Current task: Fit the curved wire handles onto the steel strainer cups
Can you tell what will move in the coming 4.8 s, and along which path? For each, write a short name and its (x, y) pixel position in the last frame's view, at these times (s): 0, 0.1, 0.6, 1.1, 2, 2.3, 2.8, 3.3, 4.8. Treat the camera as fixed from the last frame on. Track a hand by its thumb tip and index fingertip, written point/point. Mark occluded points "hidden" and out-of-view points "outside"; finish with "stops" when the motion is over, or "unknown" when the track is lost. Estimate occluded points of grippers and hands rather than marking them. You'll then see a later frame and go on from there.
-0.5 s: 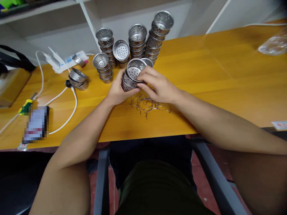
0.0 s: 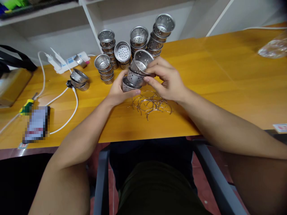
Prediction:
steel strainer cup: (142, 63) (139, 70) (183, 47) (168, 73) (172, 69) stops
steel strainer cup: (135, 77) (131, 82) (121, 69) (125, 75) (124, 73) (124, 72) (127, 75) (133, 80) (134, 88)
steel strainer cup: (130, 84) (128, 86) (120, 79) (124, 82) hidden hidden hidden hidden hidden
nested steel strainer cups: (127, 88) (126, 88) (120, 84) (123, 85) (124, 91) hidden hidden hidden hidden
curved wire handle: hidden hidden hidden hidden (153, 89) (154, 89) (150, 84) (154, 76) (145, 80)
left hand: (136, 96)/(134, 73) (136, 95)/(134, 72) (124, 76)/(121, 68) (132, 84)/(123, 72) (130, 84)/(117, 68) (131, 84)/(117, 64) (132, 91)/(122, 67) (138, 97)/(128, 69) (143, 104)/(138, 81)
right hand: (144, 82)/(139, 80) (141, 88)/(138, 84) (170, 51)/(183, 59) (166, 73)/(170, 74) (158, 92)/(161, 92) (154, 88)/(154, 91) (145, 89)/(144, 88) (141, 83)/(147, 81) (143, 87)/(140, 85)

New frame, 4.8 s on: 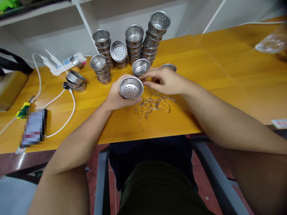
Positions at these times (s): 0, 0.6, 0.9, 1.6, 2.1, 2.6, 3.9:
steel strainer cup: (131, 88) (130, 81) (136, 85) (137, 86) (139, 85) (133, 85) (131, 80)
curved wire handle: (143, 79) (146, 78) (143, 77) (140, 79) (140, 82) (136, 86) (131, 83)
left hand: (141, 104)/(135, 81) (136, 96)/(131, 72) (142, 101)/(137, 77) (144, 100)/(138, 78) (146, 103)/(140, 76) (142, 96)/(137, 78) (140, 96)/(128, 69)
right hand: (140, 87)/(137, 85) (144, 84)/(148, 80) (138, 81)/(142, 78) (136, 82)/(139, 82) (134, 81)/(139, 77) (137, 93)/(140, 87) (133, 96)/(130, 87)

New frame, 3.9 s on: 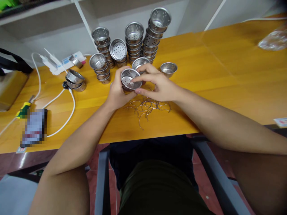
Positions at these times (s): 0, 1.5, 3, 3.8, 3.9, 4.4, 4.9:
steel strainer cup: (131, 79) (141, 61) stops
steel strainer cup: (115, 85) (115, 85) (124, 77) (125, 75) (126, 76) (127, 76) (128, 80)
curved wire handle: hidden hidden hidden (148, 101) (148, 97) (144, 86) (148, 73)
left hand: (140, 95)/(128, 68) (130, 89)/(122, 69) (133, 86)/(121, 69) (133, 88)/(120, 65) (135, 88)/(122, 66) (137, 86)/(121, 63) (136, 98)/(125, 71)
right hand: (133, 95)/(130, 86) (138, 79)/(135, 64) (157, 98)/(156, 99) (154, 102)/(153, 104) (153, 99)/(151, 99) (147, 92)/(145, 89) (140, 80)/(146, 74)

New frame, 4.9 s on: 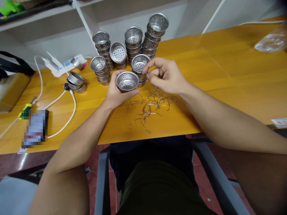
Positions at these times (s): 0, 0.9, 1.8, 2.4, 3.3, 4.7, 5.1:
steel strainer cup: (167, 71) (167, 71) (167, 71) (167, 71) (167, 71) hidden (147, 54)
steel strainer cup: (127, 82) (133, 84) (135, 86) (129, 86) (131, 84) (139, 65) (139, 65)
curved wire handle: (147, 75) (140, 75) (136, 81) (134, 87) (134, 85) hidden hidden
left hand: (135, 99)/(125, 73) (138, 99)/(133, 76) (146, 106)/(137, 76) (138, 99)/(135, 80) (141, 97)/(131, 76) (126, 88)/(116, 72) (141, 94)/(125, 60)
right hand: (139, 82)/(145, 76) (136, 79)/(138, 76) (134, 82)/(134, 79) (133, 96)/(138, 88) (132, 93)/(133, 80) unknown

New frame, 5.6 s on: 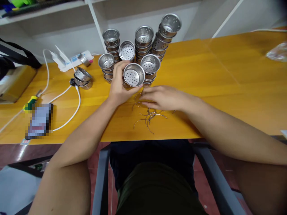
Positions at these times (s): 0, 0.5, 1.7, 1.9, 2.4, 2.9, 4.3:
steel strainer cup: (134, 76) (135, 79) (141, 83) (141, 83) (142, 83) (137, 84) (150, 65)
curved wire handle: hidden (137, 103) (147, 75) (147, 75) (147, 78) (141, 86) hidden
left hand: (143, 88)/(130, 65) (145, 91)/(132, 68) (147, 97)/(139, 75) (147, 98)/(139, 76) (146, 101)/(142, 74) (147, 95)/(141, 79) unknown
right hand: (141, 102)/(140, 104) (139, 104)/(139, 106) (144, 79)/(143, 79) (144, 79)/(143, 78) (144, 79)/(144, 77) (141, 88)/(143, 86) (148, 83)/(143, 70)

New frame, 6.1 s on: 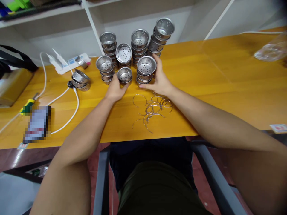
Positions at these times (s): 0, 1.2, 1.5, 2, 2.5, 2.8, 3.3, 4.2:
steel strainer cup: (147, 66) (195, 46) stops
stack of steel strainer cups: (145, 76) (185, 58) stops
short stack of steel strainer cups: (163, 30) (163, 30) (163, 30) (163, 30) (169, 23) (172, 19) (135, 82) (132, 83)
steel strainer cup: hidden hidden hidden hidden hidden (165, 37) (142, 92) (152, 77)
left hand: (128, 85)/(121, 74) (123, 86)/(114, 74) (120, 84)/(114, 74) (121, 87)/(117, 83) (125, 85)/(122, 82) (126, 82)/(123, 77) (147, 89)/(133, 66) (138, 90)/(130, 71)
right hand: (140, 90)/(148, 52) (167, 56)/(198, 29) (167, 53)/(207, 9) (154, 61)/(176, 13) unknown

